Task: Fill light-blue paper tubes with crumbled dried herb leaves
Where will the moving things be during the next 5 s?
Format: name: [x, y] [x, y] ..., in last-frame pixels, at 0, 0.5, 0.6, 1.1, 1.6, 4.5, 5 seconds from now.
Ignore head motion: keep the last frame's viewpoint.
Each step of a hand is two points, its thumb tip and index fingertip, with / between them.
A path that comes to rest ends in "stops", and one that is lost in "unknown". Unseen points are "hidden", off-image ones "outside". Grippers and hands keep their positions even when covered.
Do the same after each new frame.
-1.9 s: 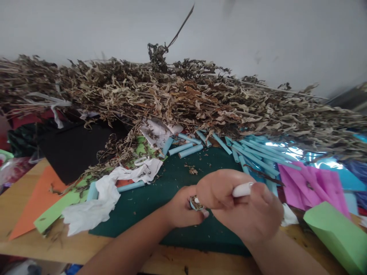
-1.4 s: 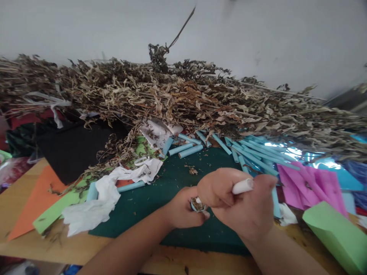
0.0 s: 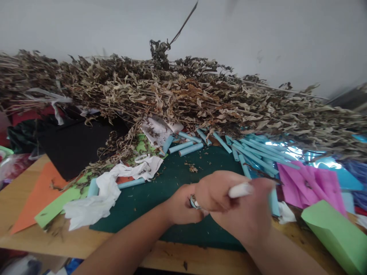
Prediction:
thin white stick: [231, 193] [223, 193] [230, 185] [230, 181] [231, 183] [244, 206] [248, 200]
left hand: [207, 214]/[210, 206] [207, 212]/[212, 208] [207, 213]/[209, 208] [205, 214]/[207, 206] [206, 214]/[207, 206] [210, 221]/[211, 209] [209, 218]/[208, 209]
right hand: [284, 176]/[235, 209] [240, 176]/[223, 209] [258, 162]/[237, 200] [253, 160]/[230, 196] [282, 159]/[242, 196] [276, 196]/[240, 221] [287, 178]/[252, 216]

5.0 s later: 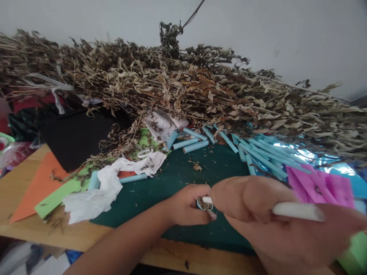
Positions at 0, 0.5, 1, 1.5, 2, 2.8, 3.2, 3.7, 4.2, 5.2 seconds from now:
wide light-blue paper tube with herb filling: [204, 204] [204, 203] [203, 203] [204, 203] [199, 185] [196, 191] [201, 203] [203, 219] [201, 228] [196, 219]
thin white stick: [273, 209] [304, 219] [312, 225] [244, 183] [226, 179] [233, 182] stops
left hand: [216, 220]/[214, 210] [214, 218]/[211, 210] [214, 219]/[210, 209] [218, 219]/[208, 209] [207, 191]/[194, 186] [202, 195]/[196, 194] [201, 210]/[195, 202] [201, 227]/[194, 218] [199, 237]/[193, 237] [194, 231]/[193, 228]

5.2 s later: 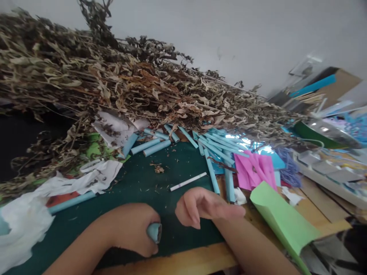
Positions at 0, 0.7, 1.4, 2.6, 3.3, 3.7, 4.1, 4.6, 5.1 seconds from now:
left hand: [150, 248]/[151, 244] [152, 252]/[151, 243] [153, 255]/[150, 245] [152, 258]/[147, 246] [152, 258]/[150, 245] [151, 257]/[150, 244] [153, 258]/[149, 243] [153, 256]/[152, 244] [153, 262]/[153, 245]
right hand: [247, 220]/[196, 219] [202, 217]/[196, 204] [158, 239]/[170, 228] [157, 241]/[164, 229] [156, 238]/[165, 229] [162, 227]/[170, 223] [161, 229]/[173, 223] [154, 247]/[164, 218] [149, 250]/[145, 207]

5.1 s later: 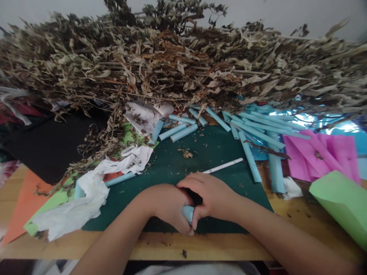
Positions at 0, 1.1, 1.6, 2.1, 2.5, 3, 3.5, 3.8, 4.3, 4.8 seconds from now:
wide light-blue paper tube with herb filling: [188, 214] [179, 198] [172, 175] [173, 182] [174, 182] [178, 179] [177, 176] [180, 186] [182, 184] [171, 173]
small clump of dried herb leaves: [187, 154] [185, 153] [186, 167] [188, 175] [186, 175] [189, 182] [190, 177] [191, 177] [193, 172] [190, 176]
left hand: [190, 236]/[188, 222] [193, 209]/[182, 205] [187, 177]/[183, 164] [186, 178]/[187, 170] [185, 180]/[184, 180] [188, 190]/[183, 186] [191, 183]/[190, 176] [190, 184]/[193, 172] [192, 182]/[193, 172] [189, 177]/[186, 175]
right hand: [185, 225]/[177, 188] [192, 157]/[184, 156] [186, 167]/[188, 169] [193, 175]/[186, 177] [190, 178]/[190, 173] [192, 183]/[183, 177] [196, 176]/[192, 179] [192, 174]/[196, 175] [194, 171]/[196, 174] [191, 176]/[194, 176]

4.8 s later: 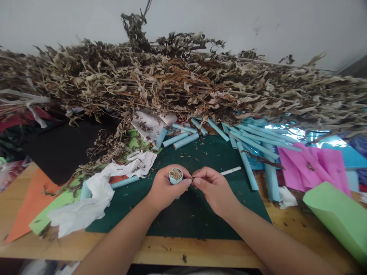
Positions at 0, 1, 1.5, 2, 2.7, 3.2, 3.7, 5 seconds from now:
wide light-blue paper tube with herb filling: [175, 176] [178, 195] [180, 190] [179, 190] [175, 189] [182, 182] [191, 196] [189, 198]
small clump of dried herb leaves: [192, 180] [195, 192] [194, 186] [194, 185] [191, 184] [201, 178] [189, 195] [192, 191]
left hand: [191, 180]/[188, 179] [192, 192]/[190, 188] [192, 184]/[189, 181] [193, 184]/[188, 181] [191, 186]/[189, 181] [197, 189]/[198, 181] [206, 205]/[203, 199] [194, 198]/[200, 200]
right hand: [193, 180]/[196, 180] [195, 191]/[193, 188] [196, 184]/[189, 180] [192, 192]/[190, 175] [196, 184]/[190, 181] [206, 175]/[201, 174] [197, 196]/[189, 195] [195, 189]/[187, 178]

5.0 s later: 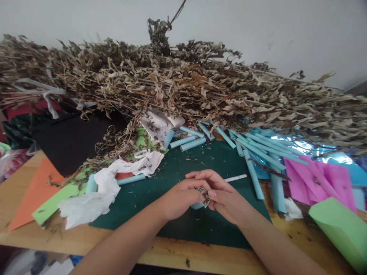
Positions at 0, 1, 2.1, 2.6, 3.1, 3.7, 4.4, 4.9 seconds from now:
wide light-blue paper tube with herb filling: [201, 199] [203, 202] [203, 203] [203, 204] [204, 204] [205, 206] [197, 203] [201, 201]
left hand: [206, 200]/[212, 202] [209, 217]/[216, 205] [205, 204]/[214, 205] [207, 204]/[212, 205] [202, 205]/[198, 201] [201, 198]/[203, 196] [196, 195]/[194, 199] [203, 217]/[206, 200]
right hand: [207, 192]/[199, 180] [204, 202]/[194, 184] [204, 203]/[199, 183] [206, 202]/[195, 178] [211, 207]/[197, 174] [216, 206]/[196, 198] [189, 206]/[188, 198] [190, 204]/[189, 195]

